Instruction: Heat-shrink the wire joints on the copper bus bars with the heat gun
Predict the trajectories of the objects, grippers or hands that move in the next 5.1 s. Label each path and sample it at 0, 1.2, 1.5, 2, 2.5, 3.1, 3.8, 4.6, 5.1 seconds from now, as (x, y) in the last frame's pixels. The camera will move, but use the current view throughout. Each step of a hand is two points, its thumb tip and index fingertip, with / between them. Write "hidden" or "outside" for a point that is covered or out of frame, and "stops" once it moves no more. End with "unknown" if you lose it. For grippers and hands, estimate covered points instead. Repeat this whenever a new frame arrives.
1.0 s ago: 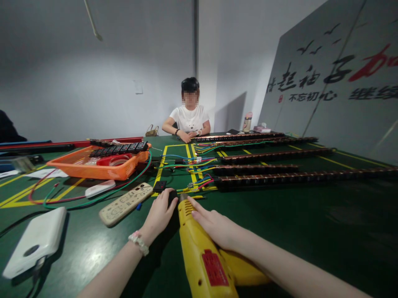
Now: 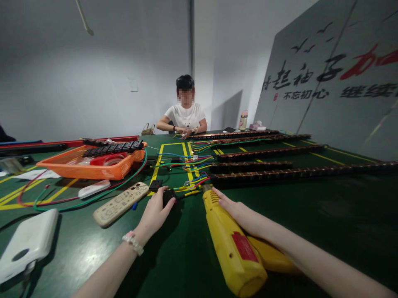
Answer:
yellow heat gun: (234, 240) (209, 253) (205, 252) (217, 250) (229, 239) (230, 240) (222, 246) (211, 252) (231, 240)
left hand: (173, 198)/(169, 189) (174, 197)/(171, 194) (172, 197)/(170, 193) (173, 198)/(170, 193) (175, 200)/(171, 192) (179, 202)/(171, 188) stops
right hand: (220, 197)/(216, 189) (198, 209)/(194, 196) (192, 209)/(190, 197) (202, 205)/(200, 194) (216, 198)/(213, 188) (216, 198)/(213, 189) (204, 202)/(203, 193) (194, 206)/(192, 195) (212, 199)/(209, 190)

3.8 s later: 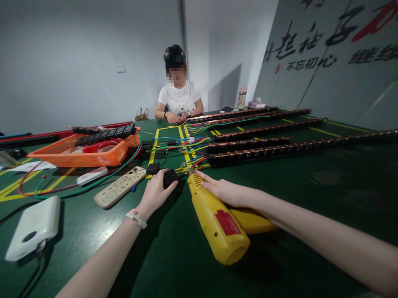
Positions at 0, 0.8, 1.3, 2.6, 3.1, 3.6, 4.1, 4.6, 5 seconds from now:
yellow heat gun: (218, 217) (208, 222) (226, 211) (209, 218) (218, 213) (230, 208) (218, 215) (210, 216) (221, 212)
right hand: (200, 180)/(199, 172) (190, 184)/(189, 175) (208, 177)/(206, 169) (190, 182)/(191, 173) (200, 178)/(199, 170) (213, 173)/(210, 164) (202, 178)/(199, 170) (193, 179)/(194, 171) (205, 176)/(203, 168)

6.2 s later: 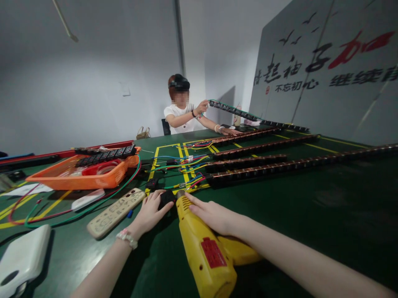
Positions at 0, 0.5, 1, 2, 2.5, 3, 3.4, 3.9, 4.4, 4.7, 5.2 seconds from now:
yellow heat gun: (205, 244) (204, 244) (217, 241) (217, 243) (199, 247) (214, 240) (223, 236) (206, 251) (200, 250) (208, 249) (225, 244)
right hand: (190, 204)/(189, 193) (191, 205)/(188, 194) (201, 202)/(197, 190) (203, 202)/(200, 191) (188, 206)/(187, 194) (199, 201)/(197, 190) (208, 198)/(205, 188) (192, 207)/(190, 195) (188, 207)/(187, 195) (194, 205)/(195, 194) (210, 201)/(208, 191)

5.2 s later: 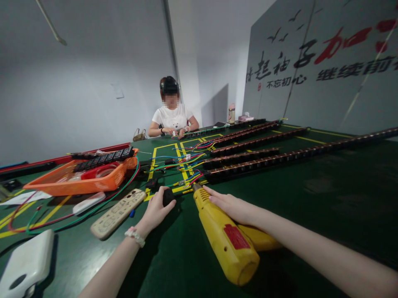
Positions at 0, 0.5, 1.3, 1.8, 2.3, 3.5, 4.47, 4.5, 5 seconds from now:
yellow heat gun: (225, 233) (223, 234) (203, 234) (214, 223) (207, 235) (213, 235) (208, 220) (208, 220) (213, 223)
black connector block with wires: (167, 196) (171, 198) (168, 197) (168, 196) (168, 196) (171, 197) (165, 195) (165, 195) (154, 205)
left hand: (175, 201)/(170, 191) (178, 203)/(174, 192) (175, 201)/(171, 191) (176, 200)/(170, 190) (175, 200)/(171, 189) (177, 202)/(174, 190) (171, 200)/(168, 188) (172, 200)/(168, 188) (162, 209)/(158, 197)
right hand: (209, 195)/(207, 186) (208, 196)/(205, 187) (191, 197)/(188, 188) (207, 191)/(210, 200) (196, 197)/(200, 206) (203, 195)/(207, 203) (232, 259)/(201, 202) (232, 259)/(201, 202) (237, 268)/(205, 205)

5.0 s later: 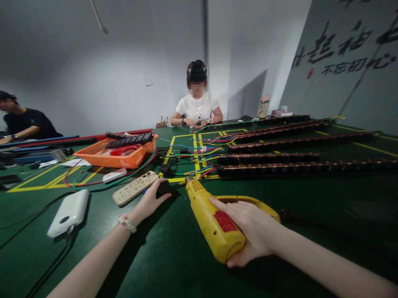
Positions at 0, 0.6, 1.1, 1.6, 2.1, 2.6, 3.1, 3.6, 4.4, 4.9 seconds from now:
yellow heat gun: (216, 219) (194, 234) (198, 229) (205, 221) (204, 224) (195, 234) (209, 225) (204, 231) (199, 233) (208, 231)
right hand: (232, 269)/(211, 199) (209, 294)/(189, 212) (214, 281)/(192, 207) (214, 274)/(200, 201) (214, 279)/(199, 203) outside/(190, 213) (216, 281)/(204, 201) (212, 287)/(199, 208) (217, 295)/(192, 209) (221, 288)/(201, 205)

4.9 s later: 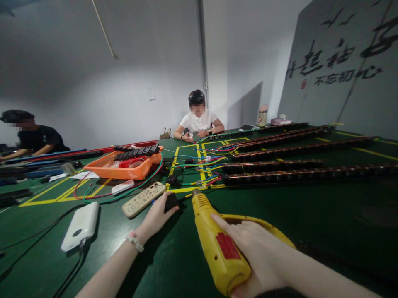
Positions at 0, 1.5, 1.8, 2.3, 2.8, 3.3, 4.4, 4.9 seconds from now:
yellow heat gun: (220, 241) (221, 234) (214, 237) (207, 244) (212, 223) (211, 240) (223, 231) (213, 232)
left hand: (177, 207)/(174, 195) (177, 207)/(174, 195) (178, 207)/(175, 195) (176, 204)/(173, 193) (174, 203)/(172, 193) (172, 201)/(171, 187) (177, 202)/(177, 189) (178, 201)/(177, 186)
right hand: outside/(211, 214) (245, 287)/(214, 210) (234, 297)/(207, 213) outside/(199, 219) (225, 267)/(206, 200) outside/(202, 217) (238, 282)/(217, 203) (231, 279)/(206, 204)

